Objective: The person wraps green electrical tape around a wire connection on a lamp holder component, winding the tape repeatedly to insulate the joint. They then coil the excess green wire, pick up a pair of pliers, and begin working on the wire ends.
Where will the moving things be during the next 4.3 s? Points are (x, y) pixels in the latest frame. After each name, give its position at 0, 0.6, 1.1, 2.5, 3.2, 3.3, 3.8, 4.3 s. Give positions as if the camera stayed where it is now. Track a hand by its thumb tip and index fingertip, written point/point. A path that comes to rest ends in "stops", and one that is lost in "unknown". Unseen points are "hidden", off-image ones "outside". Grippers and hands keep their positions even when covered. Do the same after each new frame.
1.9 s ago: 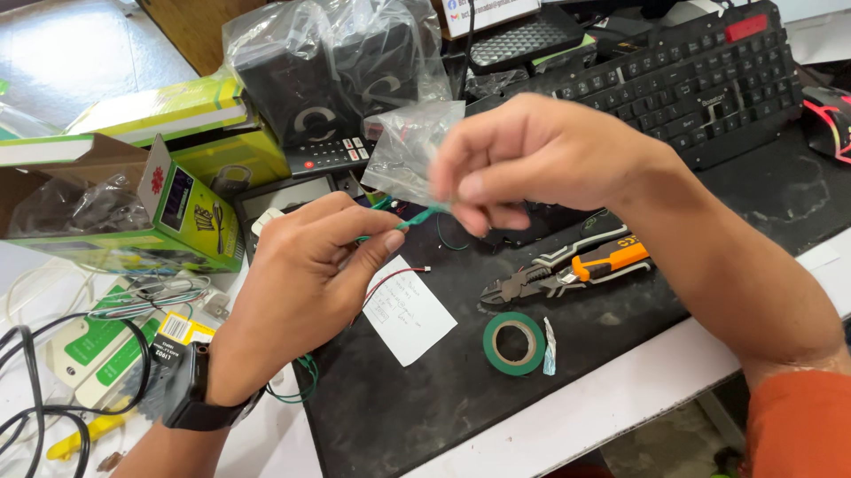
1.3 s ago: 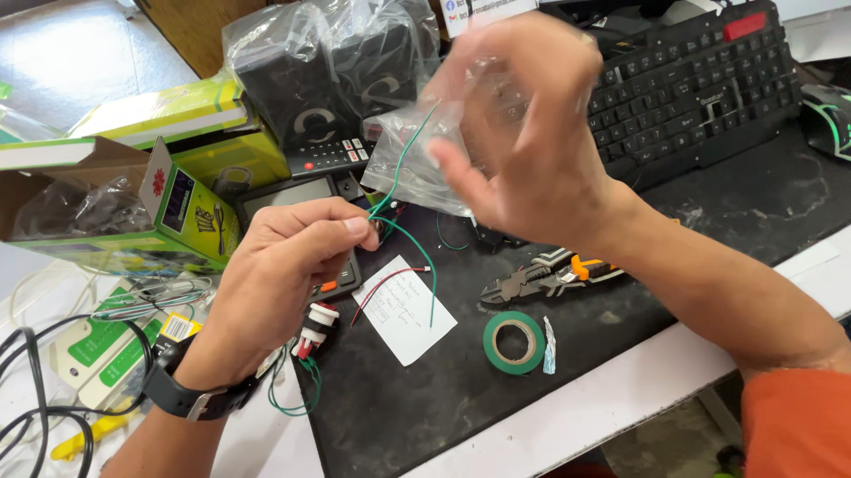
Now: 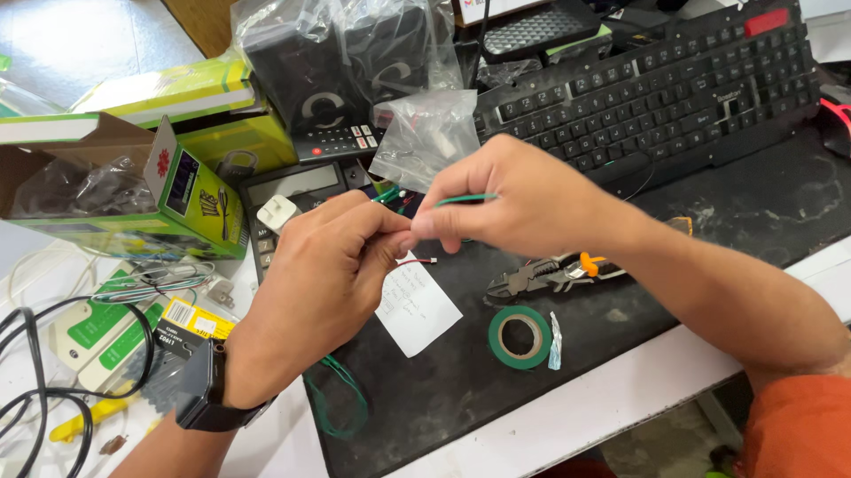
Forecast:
thin green wire: (432, 208) (418, 221) (419, 203) (478, 248) (476, 250) (476, 250) (471, 245) (448, 234)
orange utility knife: (594, 264) (594, 264) (594, 264) (589, 258) (702, 209) (705, 200) (642, 190) (642, 190)
left hand: (410, 238)/(403, 232) (405, 229)/(418, 216) (404, 210)/(405, 218) (465, 260)/(468, 265) (470, 264)/(467, 266) (470, 265)/(467, 267) (468, 261)/(467, 265) (446, 249)/(452, 253)
right hand: (429, 223)/(433, 234) (431, 214)/(444, 224) (473, 173)/(427, 151) (581, 278)/(587, 269) (597, 230)/(578, 228) (604, 227)/(583, 223) (574, 277)/(550, 247) (588, 293)/(538, 245)

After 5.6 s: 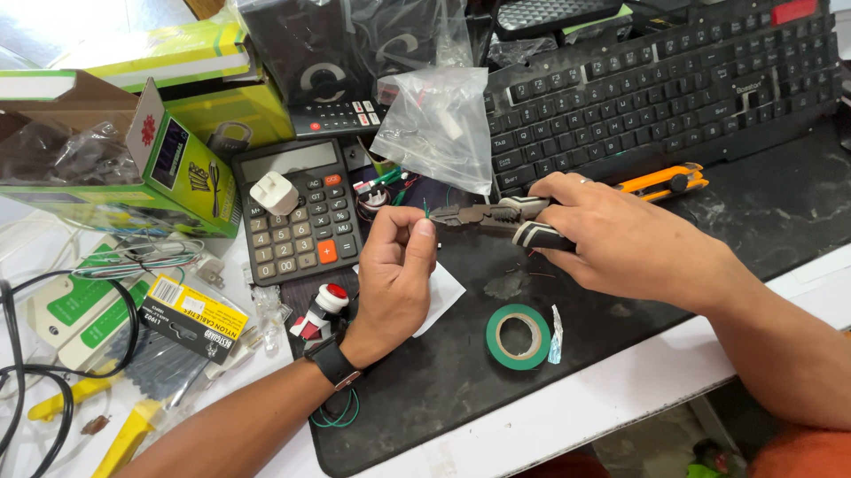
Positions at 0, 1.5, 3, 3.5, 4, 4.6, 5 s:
thin green wire: (427, 212) (418, 218) (466, 257) (457, 227) (459, 216) (444, 226) (438, 236)
pliers with black and grey handles: (503, 219) (495, 220) (492, 207) (493, 188) (492, 205) (488, 212) (485, 228)
left hand: (427, 228)/(429, 227) (423, 229)/(423, 232) (465, 271)/(453, 262) (459, 234)/(454, 226) (458, 225)/(446, 215) (455, 226)/(442, 219) (461, 228)/(443, 230)
right hand: (541, 257)/(528, 228) (504, 255)/(509, 230) (488, 255)/(487, 244) (526, 251)/(494, 244) (525, 271)/(489, 260) (522, 281)/(481, 262) (514, 294)/(479, 272)

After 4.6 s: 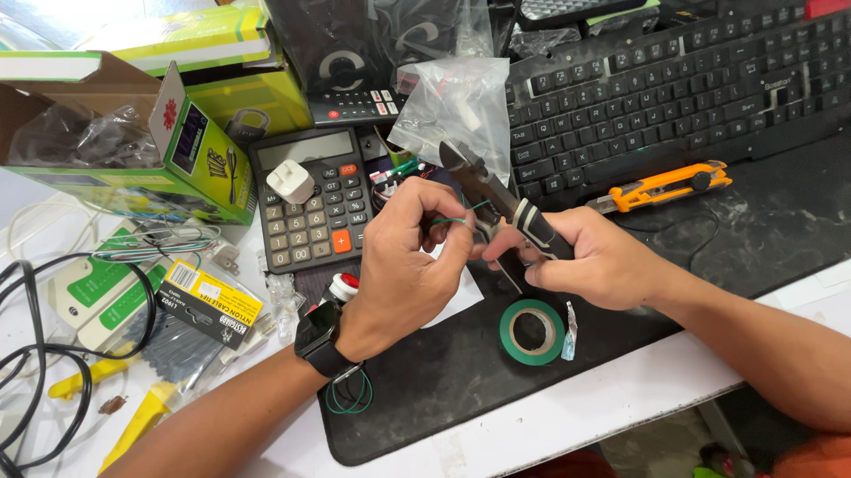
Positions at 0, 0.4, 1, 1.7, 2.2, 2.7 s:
thin green wire: (459, 219) (452, 228) hidden hidden (457, 242) (452, 255)
pliers with black and grey handles: (503, 206) (500, 222) (491, 231) (491, 220) (490, 239) (485, 243)
left hand: (470, 219)/(456, 212) (476, 221)/(458, 223) (472, 230)/(462, 233) (490, 249)/(473, 232) (472, 254)/(466, 247) (462, 261)/(433, 268)
right hand: (535, 277)/(494, 257) (526, 289)/(492, 267) (522, 282)/(487, 256) (530, 273)/(505, 254) (530, 303)/(502, 297) (533, 309)/(501, 301)

